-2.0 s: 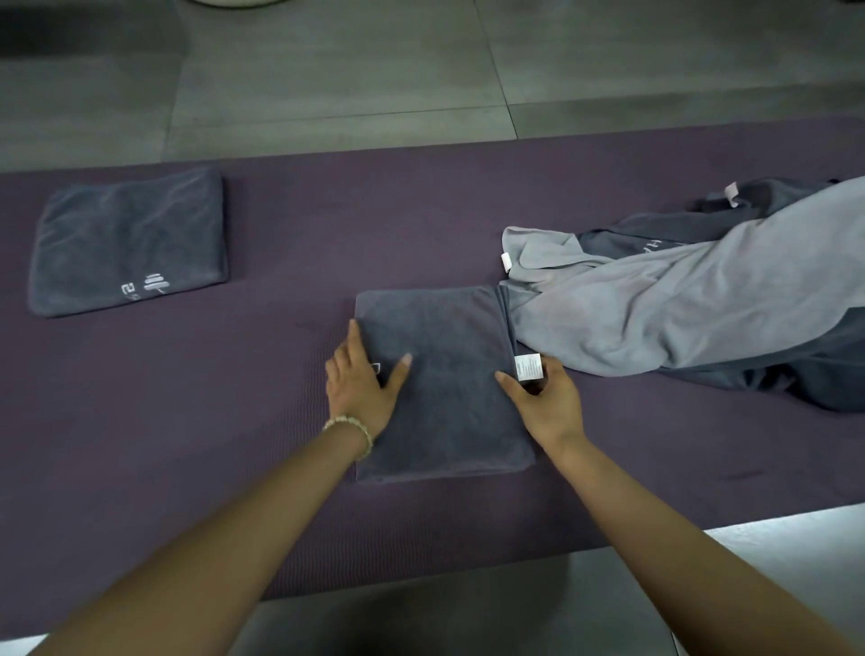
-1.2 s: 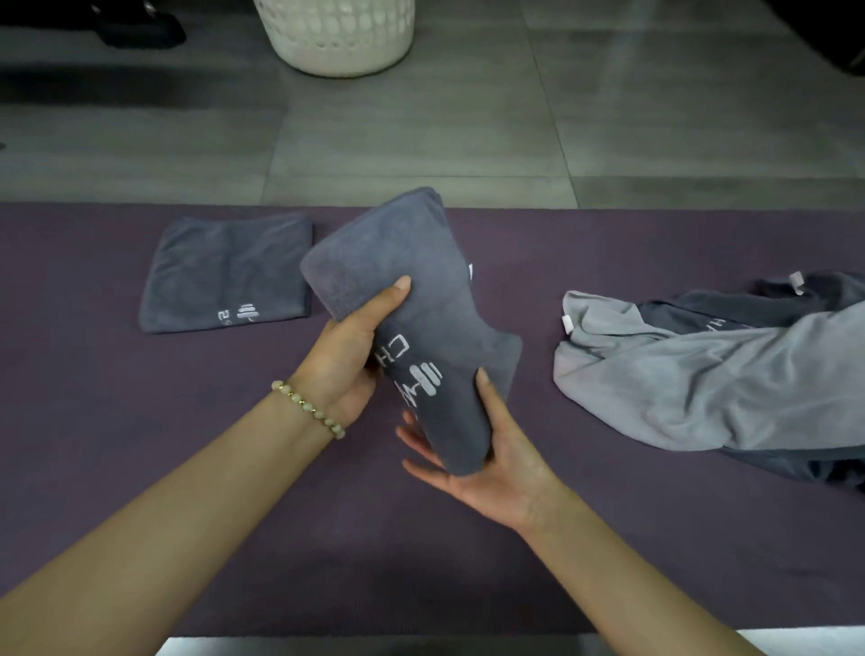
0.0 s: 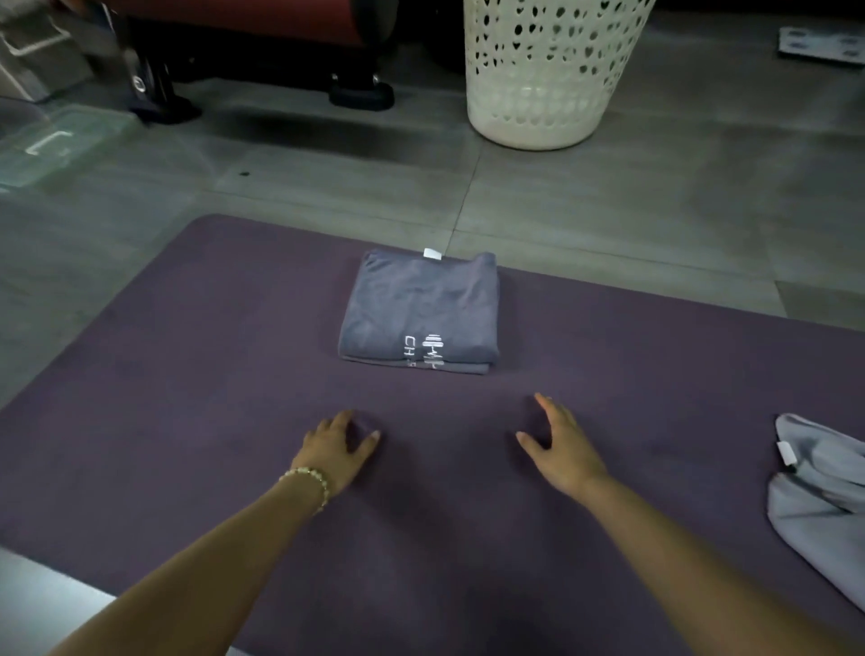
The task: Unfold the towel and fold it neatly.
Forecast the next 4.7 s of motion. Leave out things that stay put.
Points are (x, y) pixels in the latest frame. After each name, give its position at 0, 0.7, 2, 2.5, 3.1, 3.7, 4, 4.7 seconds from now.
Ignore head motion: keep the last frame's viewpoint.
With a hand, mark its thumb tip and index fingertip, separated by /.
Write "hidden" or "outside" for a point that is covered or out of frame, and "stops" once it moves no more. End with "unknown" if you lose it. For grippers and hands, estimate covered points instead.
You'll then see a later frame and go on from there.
light gray towel: (822, 494) (822, 494) outside hidden hidden hidden hidden hidden
left hand: (374, 434)/(353, 415) (720, 519)/(693, 470) outside/(850, 333) unknown
right hand: (516, 432)/(536, 390) outside outside unknown

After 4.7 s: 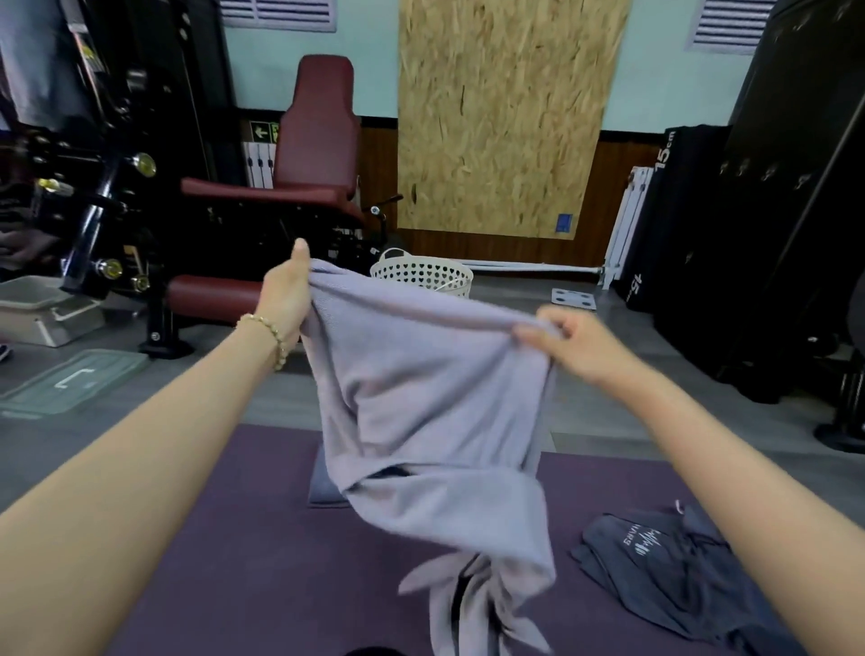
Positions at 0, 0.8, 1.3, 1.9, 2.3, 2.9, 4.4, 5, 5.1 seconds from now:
light gray towel: (439, 433) (455, 434) (416, 492) (396, 527) (411, 555) (409, 520) (527, 547) (511, 524) (511, 536)
left hand: (305, 235)/(333, 270) (413, 249)/(435, 281) (301, 382)/(284, 397) (316, 427)/(302, 448) (385, 472)/(382, 480) (508, 522)/(505, 514) (583, 456)/(582, 459) (593, 535)/(579, 529) (595, 557)/(584, 549)
right hand: (511, 333)/(533, 352) (484, 435)/(500, 436) (515, 391)/(511, 408) (454, 450)/(470, 474) (471, 505)/(472, 501) (525, 575)/(541, 587) (606, 573)/(594, 578) (647, 637)/(653, 645) (641, 634)/(651, 645)

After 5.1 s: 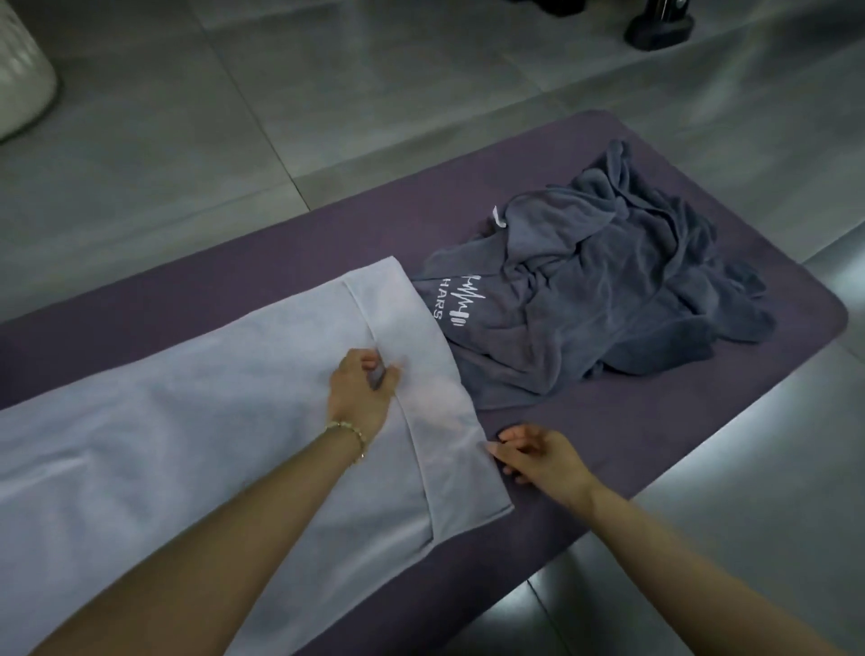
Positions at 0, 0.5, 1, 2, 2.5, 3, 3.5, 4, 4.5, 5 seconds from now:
light gray towel: (223, 440) (207, 487) (108, 540) outside outside outside outside outside outside (194, 574)
left hand: (397, 367)/(380, 362) (417, 491)/(412, 456) (304, 522)/(294, 476) outside outside outside outside outside outside (205, 418)/(238, 445)
right hand: (484, 444)/(499, 446) (495, 450)/(519, 476) (400, 473)/(413, 412) outside outside outside outside outside (149, 580)/(152, 513) (380, 516)/(379, 473)

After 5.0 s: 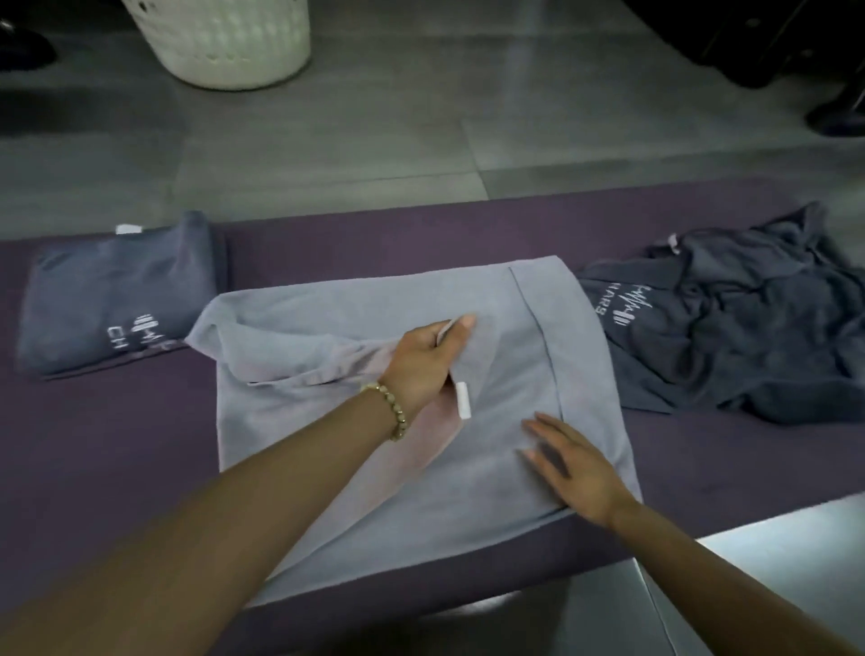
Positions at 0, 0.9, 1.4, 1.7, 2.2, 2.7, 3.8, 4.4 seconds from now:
light gray towel: (432, 426) (439, 397) (379, 427) (355, 429) (339, 425) (337, 423) (340, 419) (328, 396)
left hand: (469, 317)/(478, 346) (521, 350)/(510, 389) (426, 286)/(432, 313) (405, 293)/(413, 343) (409, 316)/(428, 310) (344, 313)/(338, 350) (336, 377)/(337, 399) (304, 285)/(310, 301)
right hand: (526, 454)/(525, 423) (611, 432)/(619, 443) (475, 380)/(483, 369) (421, 330)/(420, 336) (406, 298)/(406, 300) (448, 334)/(438, 335) (418, 314)/(413, 328) (401, 290)/(412, 323)

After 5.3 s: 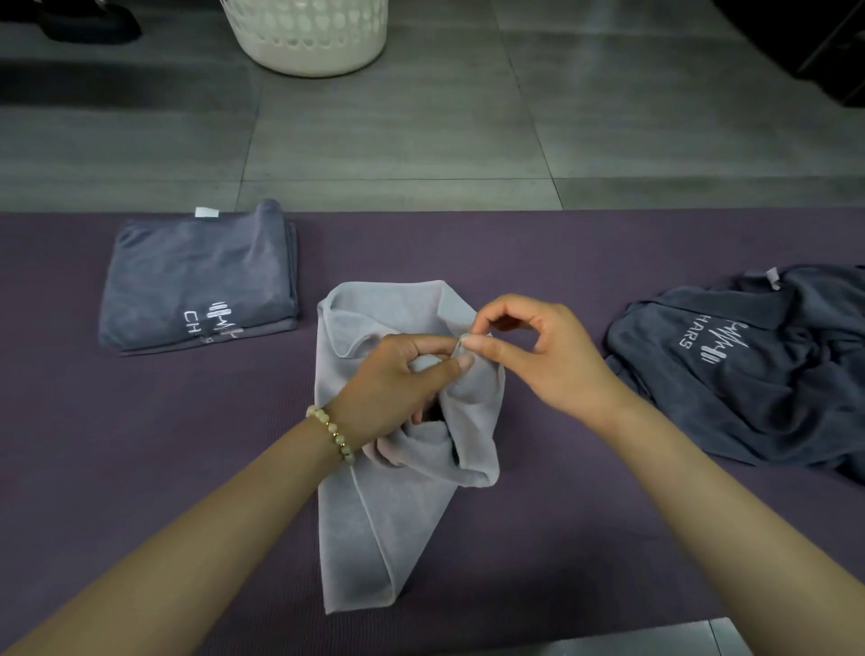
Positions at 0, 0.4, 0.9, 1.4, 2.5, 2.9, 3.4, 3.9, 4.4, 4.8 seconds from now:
light gray towel: (406, 440) (404, 423) hidden hidden hidden (459, 449) (437, 409) (437, 430) (435, 436) (434, 440)
left hand: (467, 353)/(483, 355) (481, 303)/(493, 322) unknown
right hand: (464, 340)/(471, 340) (479, 295)/(480, 298) unknown

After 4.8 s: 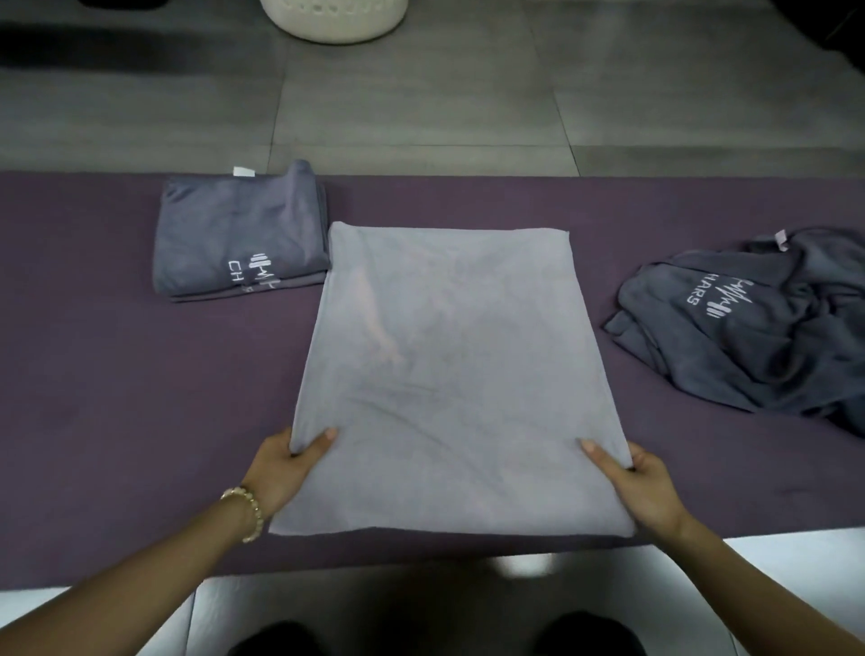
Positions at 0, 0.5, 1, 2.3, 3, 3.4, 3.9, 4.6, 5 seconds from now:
light gray towel: (456, 381) (456, 361) (451, 316) (453, 401) (457, 399) (456, 390) stops
left hand: (336, 429)/(334, 432) (315, 363)/(296, 393) (352, 327)/(313, 336) (352, 324)/(343, 296) (327, 309)/(310, 293) (416, 491)/(428, 435) (417, 324)/(387, 337) (323, 295)/(323, 314) (335, 300)/(310, 322)
right hand: (584, 444)/(583, 448) (600, 371)/(594, 386) (552, 333)/(593, 334) (522, 324)/(532, 315) (548, 312)/(555, 312) (450, 504)/(440, 447) (472, 340)/(498, 355) (586, 320)/(588, 324) (575, 305)/(587, 307)

